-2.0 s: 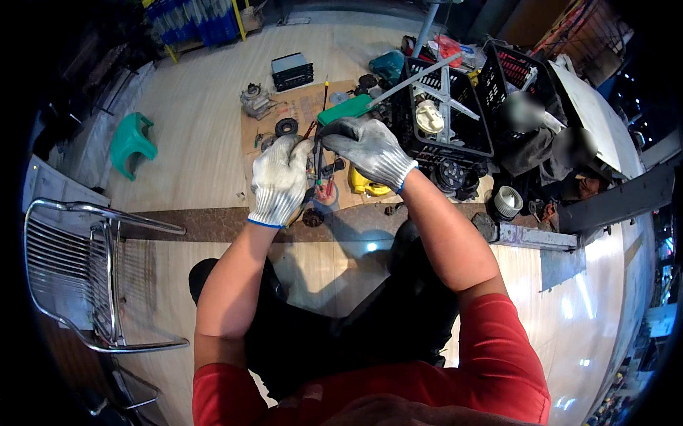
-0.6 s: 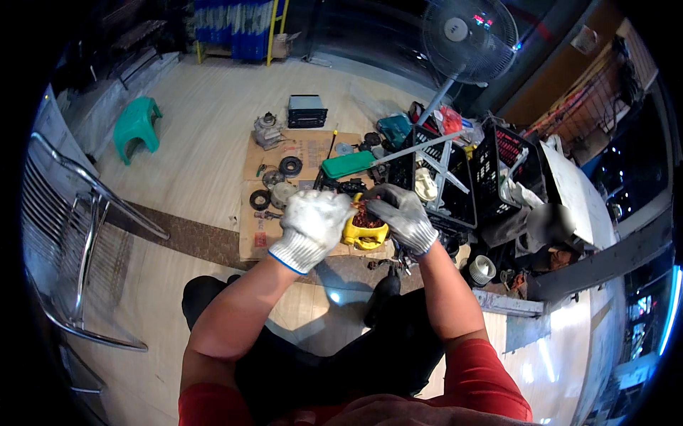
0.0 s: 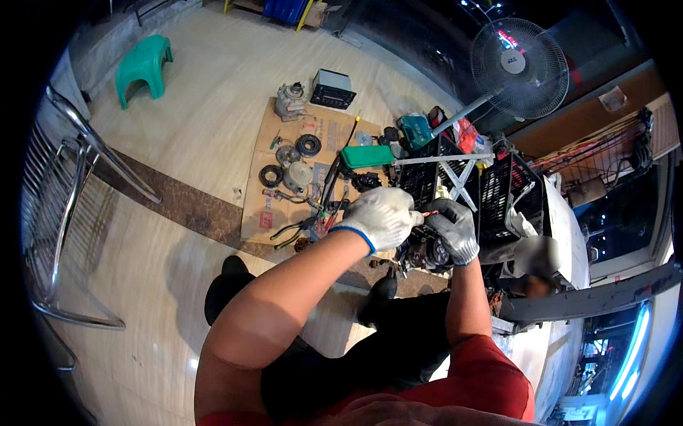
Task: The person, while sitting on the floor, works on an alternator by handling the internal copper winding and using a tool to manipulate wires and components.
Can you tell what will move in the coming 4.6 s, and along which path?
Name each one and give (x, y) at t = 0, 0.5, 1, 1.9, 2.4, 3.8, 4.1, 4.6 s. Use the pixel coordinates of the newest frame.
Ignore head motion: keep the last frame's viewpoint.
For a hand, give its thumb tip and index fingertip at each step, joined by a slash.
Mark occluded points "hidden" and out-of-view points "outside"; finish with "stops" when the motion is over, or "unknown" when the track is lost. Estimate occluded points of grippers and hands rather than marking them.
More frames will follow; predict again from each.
copper wire bundle: (428, 214) (415, 203) (406, 211) (396, 202) (390, 196) (402, 208) (405, 204) (400, 216)
left hand: (413, 219)/(403, 220) (398, 206)/(385, 204) (401, 220)/(391, 221) (377, 208)/(369, 197) (368, 196)/(366, 207) (390, 214)/(392, 225) (387, 217)/(395, 223) (397, 229)/(380, 224)
right hand: (430, 218)/(426, 211) (420, 208)/(417, 201) (422, 212)/(417, 204) (400, 200)/(399, 203) (418, 205)/(406, 196) (408, 211)/(417, 194) (408, 216)/(415, 207) (420, 211)/(410, 206)

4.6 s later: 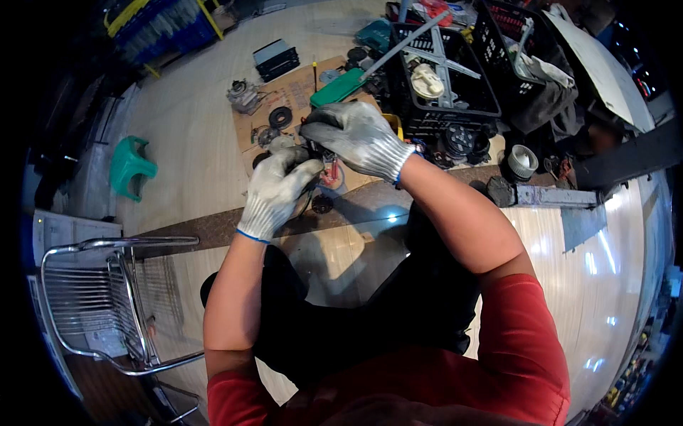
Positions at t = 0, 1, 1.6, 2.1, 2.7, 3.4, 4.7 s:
copper wire bundle: (307, 146) (302, 160) (312, 161) (307, 136) (294, 131) (319, 154) (311, 163)
left hand: (314, 161)/(310, 162) (298, 147)/(292, 164) (303, 156)/(299, 167) (281, 145)/(288, 155) (266, 140)/(259, 143) (282, 158)/(282, 157) (298, 167)/(294, 163)
right hand: (307, 132)/(311, 130) (319, 162)/(322, 152) (336, 148)/(324, 138) (329, 140)/(327, 129) (311, 167)/(312, 158) (321, 147)/(313, 137) (328, 159)/(325, 150)

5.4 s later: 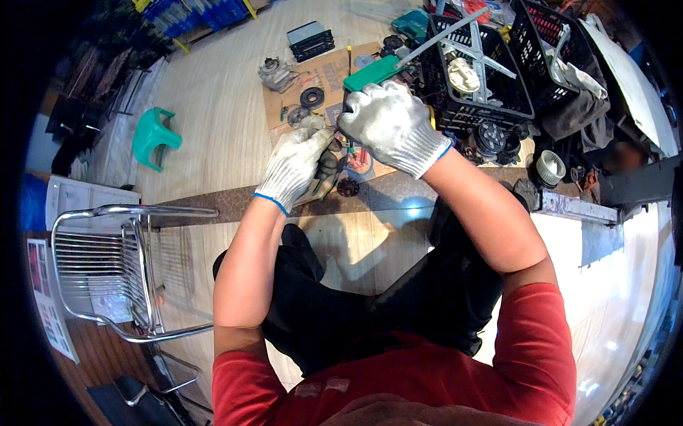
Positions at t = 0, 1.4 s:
copper wire bundle: (337, 130) (320, 98)
left hand: (331, 129)/(335, 143) (296, 119)/(292, 116)
right hand: (355, 123)/(357, 121) (343, 119)/(341, 115)

